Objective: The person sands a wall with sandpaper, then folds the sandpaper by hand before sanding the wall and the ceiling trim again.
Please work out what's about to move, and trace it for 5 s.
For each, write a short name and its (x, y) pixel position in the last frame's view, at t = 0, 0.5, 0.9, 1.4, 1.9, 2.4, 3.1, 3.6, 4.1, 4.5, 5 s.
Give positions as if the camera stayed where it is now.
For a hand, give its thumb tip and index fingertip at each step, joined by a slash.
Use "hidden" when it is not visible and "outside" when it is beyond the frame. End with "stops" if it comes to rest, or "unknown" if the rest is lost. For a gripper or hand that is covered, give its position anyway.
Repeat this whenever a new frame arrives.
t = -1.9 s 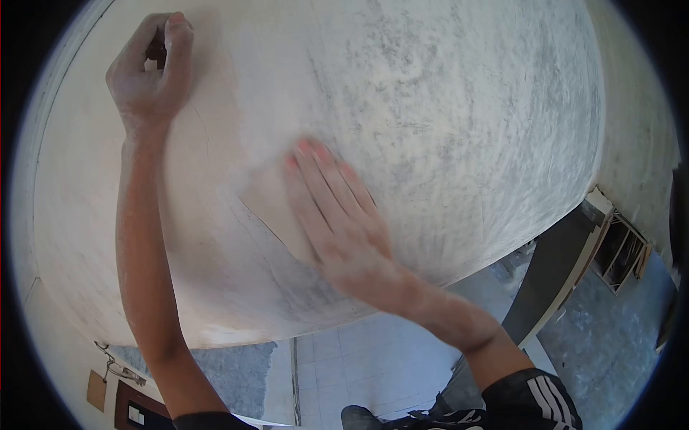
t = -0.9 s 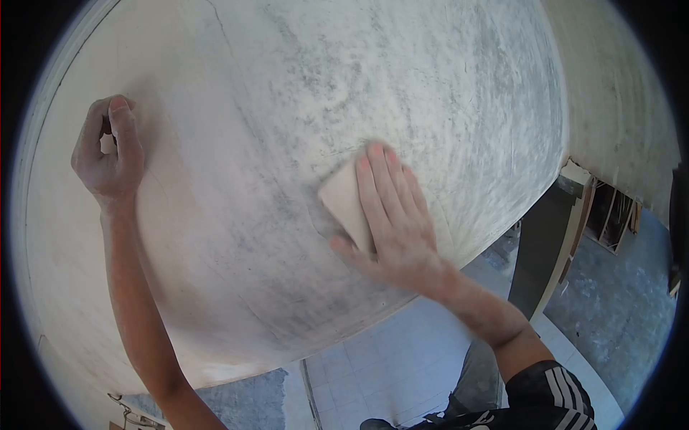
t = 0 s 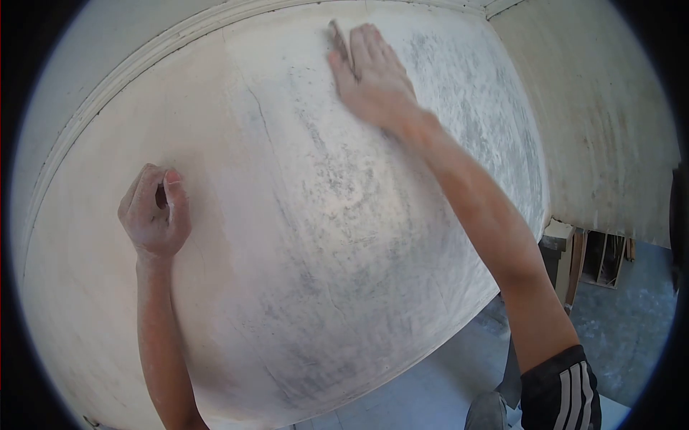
folded beige sandpaper: (344, 45) (350, 32) (361, 22) (347, 14) (347, 4) (339, 8) (313, 14) (287, 17) (282, 44) (277, 32) (306, 21)
left hand: (171, 168)/(174, 184) (174, 173)/(175, 186) (175, 172)/(175, 187) (176, 176)/(176, 190) (178, 178)/(177, 190) (181, 179)/(180, 193) (182, 180)/(178, 197) (187, 183)/(184, 197) (186, 187)/(182, 199) (190, 187)/(187, 198) (191, 193)/(186, 206)
right hand: (334, 56)/(361, 31) (345, 36)/(362, 21) (358, 33)/(373, 16) (346, 29)/(357, 20) (350, 23)/(356, 7) (345, 28)/(346, 10) (305, 32)/(314, 13) (292, 33)/(295, 12) (287, 58)/(287, 36) (290, 47)/(287, 19) (311, 40)/(318, 25)

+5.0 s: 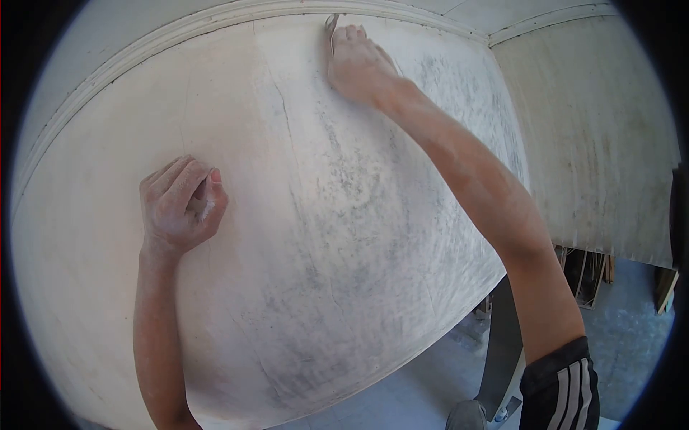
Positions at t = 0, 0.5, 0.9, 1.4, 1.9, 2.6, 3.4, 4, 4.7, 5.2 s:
folded beige sandpaper: (333, 29) (371, 24) (385, 31) (393, 41) (405, 26) (380, 31) (425, 33) (429, 35) (421, 29) (402, 41)
left hand: (209, 175)/(204, 187) (211, 176)/(207, 188) (209, 179)/(205, 192) (210, 173)/(207, 187) (208, 183)/(206, 194) (212, 183)/(208, 194) (208, 189)/(204, 201) (215, 186)/(210, 199) (213, 192)/(210, 204) (213, 190)/(211, 197)
right hand: (335, 48)/(342, 35) (375, 47)/(382, 28) (382, 46)/(389, 36) (397, 54)/(403, 37) (401, 32)/(411, 31) (378, 40)/(385, 24) (417, 54)/(422, 42) (428, 48)/(429, 34) (414, 40)/(419, 34) (407, 48)/(407, 32)

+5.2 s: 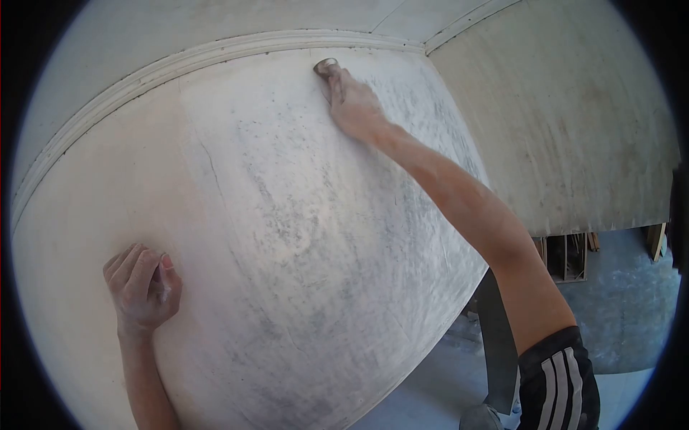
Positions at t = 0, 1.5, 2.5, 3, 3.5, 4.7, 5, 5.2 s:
folded beige sandpaper: (327, 70) (293, 100) (342, 99) (317, 162) (381, 161) (366, 209) (367, 210) (373, 198)
right hand: (331, 76)/(332, 59) (301, 125)/(294, 94) (351, 119)/(349, 95) (332, 182)/(327, 140) (385, 191)/(383, 154) (373, 265)/(357, 215) (387, 215)/(388, 206) (363, 226)/(377, 204)

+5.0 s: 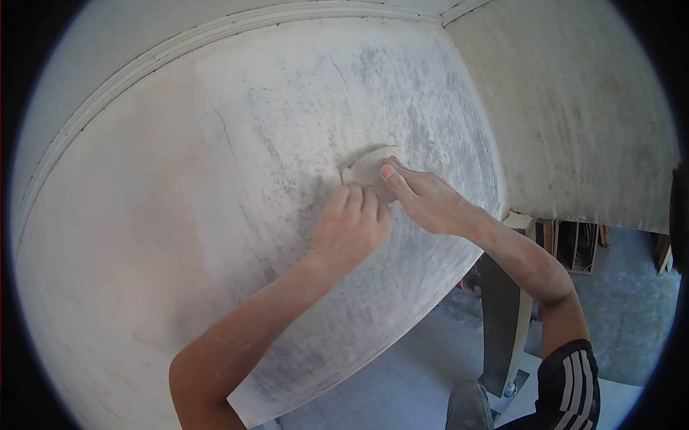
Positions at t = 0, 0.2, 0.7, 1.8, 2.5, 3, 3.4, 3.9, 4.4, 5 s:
folded beige sandpaper: (369, 172) (376, 161) (373, 128) (365, 48) (381, 42) (385, 64) (389, 48) (368, 54) (356, 46) (326, 58)
left hand: (368, 215)/(369, 206) (395, 216)/(398, 209) (272, 189)/(268, 186) (137, 156)/(136, 170) (145, 165)/(143, 182) (153, 171)/(147, 194) (159, 164)/(153, 189) (160, 168)/(152, 195) (162, 172)/(152, 200) (165, 175)/(154, 204)
right hand: (387, 178)/(391, 169) (363, 186)/(381, 167) (336, 147)/(375, 110) (343, 49)/(355, 32) (354, 38)/(367, 33) (354, 60)/(364, 43) (364, 42)/(371, 35) (340, 45)/(353, 37) (319, 38)/(335, 33) (284, 59)/(305, 48)

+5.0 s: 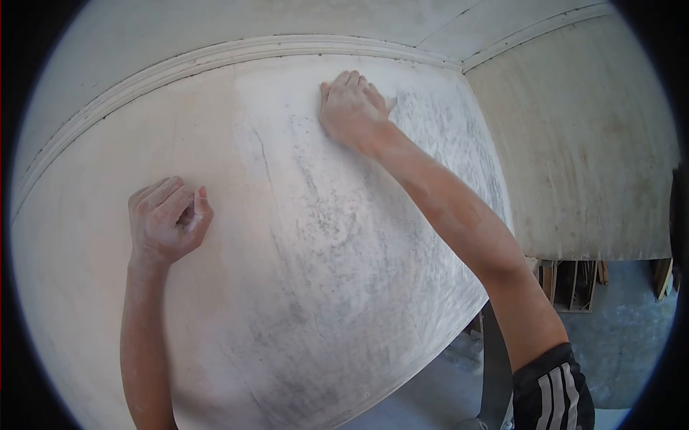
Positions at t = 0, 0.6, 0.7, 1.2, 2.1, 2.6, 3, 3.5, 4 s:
folded beige sandpaper: (366, 97) (354, 94) (361, 97) (373, 102) (355, 109) (371, 82) (356, 103) (390, 88) (406, 106)
left hand: (197, 188)/(180, 216) (193, 195)/(177, 222) (192, 194)/(176, 221) (186, 203)/(172, 230) (190, 209)/(173, 238) (191, 210)/(175, 239) stops
right hand: (327, 91)/(345, 83) (314, 87)/(332, 81) (324, 93)/(337, 77) (343, 93)/(352, 78) (306, 106)/(335, 83) (347, 85)/(358, 69) (330, 102)/(337, 80) (374, 83)/(378, 78) (399, 103)/(398, 88)

